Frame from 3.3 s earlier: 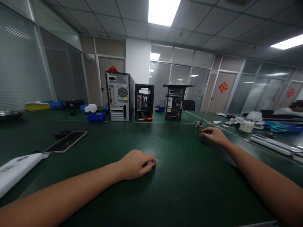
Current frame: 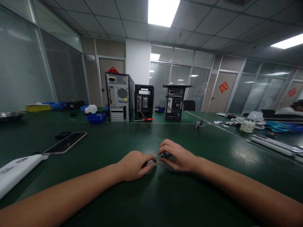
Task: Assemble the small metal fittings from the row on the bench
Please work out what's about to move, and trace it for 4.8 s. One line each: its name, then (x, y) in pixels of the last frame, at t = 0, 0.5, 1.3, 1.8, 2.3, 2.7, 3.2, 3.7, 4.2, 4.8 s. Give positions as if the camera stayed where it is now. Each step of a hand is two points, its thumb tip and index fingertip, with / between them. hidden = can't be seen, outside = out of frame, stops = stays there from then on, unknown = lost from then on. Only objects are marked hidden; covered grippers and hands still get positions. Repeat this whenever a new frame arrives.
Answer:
small grey metal fitting: (166, 155) (159, 163) (160, 158) (159, 159) (160, 163) (173, 144) (194, 136) (198, 137) stops
small pale silver fitting: (151, 163) (153, 164) (150, 162) (150, 162) (151, 164) (148, 165) (139, 167) (142, 167) stops
left hand: (153, 166)/(156, 164) (153, 166)/(153, 167) (153, 164)/(154, 162) (153, 164)/(153, 163) (156, 166)/(152, 167) (153, 168)/(154, 166) (143, 169)/(146, 169) (146, 169)/(149, 169) stops
right hand: (162, 161)/(158, 156) (159, 167)/(155, 163) (158, 161)/(156, 153) (159, 162)/(157, 158) (158, 168)/(157, 163) (169, 145)/(168, 144) (191, 132)/(191, 134) (198, 127)/(197, 129) (203, 128)/(203, 127) (199, 133)/(198, 132)

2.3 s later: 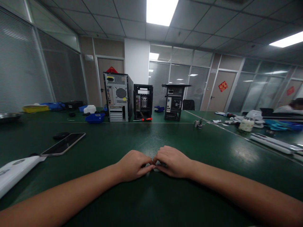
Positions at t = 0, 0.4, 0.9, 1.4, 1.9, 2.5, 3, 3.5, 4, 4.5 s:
small grey metal fitting: (158, 164) (171, 145) (193, 136) (197, 136) stops
small pale silver fitting: (149, 165) (146, 167) (136, 169) (140, 169) stops
left hand: (154, 168)/(150, 169) (150, 170)/(152, 168) (141, 172)/(143, 171) (143, 171)/(146, 170) stops
right hand: (156, 169)/(155, 164) (167, 145)/(166, 144) (190, 132)/(190, 133) (198, 127)/(197, 128) (202, 128)/(202, 127) (198, 133)/(197, 132) (198, 133)/(197, 131) (198, 133)/(197, 132) (197, 134)/(197, 133) (197, 134)/(198, 135)

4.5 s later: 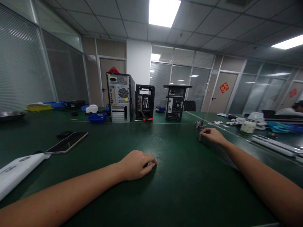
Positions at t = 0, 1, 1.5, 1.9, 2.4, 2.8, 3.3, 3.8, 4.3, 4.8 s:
small grey metal fitting: (200, 137) (196, 135) (168, 153) (165, 159) (167, 154) (168, 161) (167, 162) (169, 156) (193, 133) (205, 138)
small pale silver fitting: (150, 164) (149, 164) (152, 159) (156, 160) (157, 160) (156, 161) (158, 162) (160, 160) (155, 162) (155, 163)
left hand: (154, 165)/(156, 166) (153, 165)/(156, 165) (158, 162)/(157, 161) (161, 163)/(159, 163) (160, 162)/(155, 164) (161, 163)/(155, 166) (163, 166)/(159, 167) (162, 163)/(163, 161) (157, 165)/(162, 160) (157, 166)/(162, 162)
right hand: (201, 133)/(201, 135) (194, 137)/(192, 132) (169, 158)/(161, 150) (166, 165)/(161, 157) (168, 159)/(162, 152) (168, 167)/(163, 161) (166, 165)/(164, 162) (168, 160)/(165, 156) (187, 134)/(187, 135) (201, 135)/(201, 136)

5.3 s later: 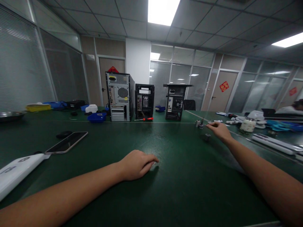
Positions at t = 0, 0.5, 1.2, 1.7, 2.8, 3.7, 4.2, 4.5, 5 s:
small grey metal fitting: (207, 137) (207, 137) (208, 136) (208, 136) (208, 136) (171, 150) (165, 160) (167, 161) (168, 151)
left hand: (152, 164)/(159, 162) (155, 165)/(160, 163) (154, 165)/(160, 164) (155, 165)/(160, 164) (156, 166)/(161, 166) (155, 161)/(156, 161) (158, 162)/(158, 161) (160, 161)/(158, 162) (161, 161)/(157, 163)
right hand: (207, 126)/(208, 127) (208, 133)/(207, 131) (208, 134)/(208, 132) (209, 134)/(208, 133) (208, 140)/(205, 135) (172, 156)/(166, 148) (166, 165)/(160, 159) (166, 166)/(161, 158) (169, 154)/(163, 150)

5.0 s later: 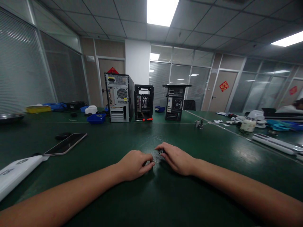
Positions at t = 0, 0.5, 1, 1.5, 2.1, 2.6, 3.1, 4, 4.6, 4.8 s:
small grey metal fitting: (161, 153) (160, 162) (163, 157) (195, 133) (198, 136) (197, 138) (195, 136) stops
small pale silver fitting: (148, 163) (150, 164) (153, 164) (146, 168) stops
left hand: (154, 164)/(150, 166) (157, 166)/(154, 168) (155, 166)/(157, 164) (147, 169)/(153, 165) (147, 169)/(152, 168) (148, 169)/(152, 168) (150, 169)/(153, 170) stops
right hand: (162, 157)/(156, 152) (159, 167)/(157, 163) (161, 159)/(159, 156) (190, 135)/(190, 135) (198, 130)/(198, 132) (199, 133)/(199, 134) (194, 140)/(194, 138) (195, 135)/(196, 134) stops

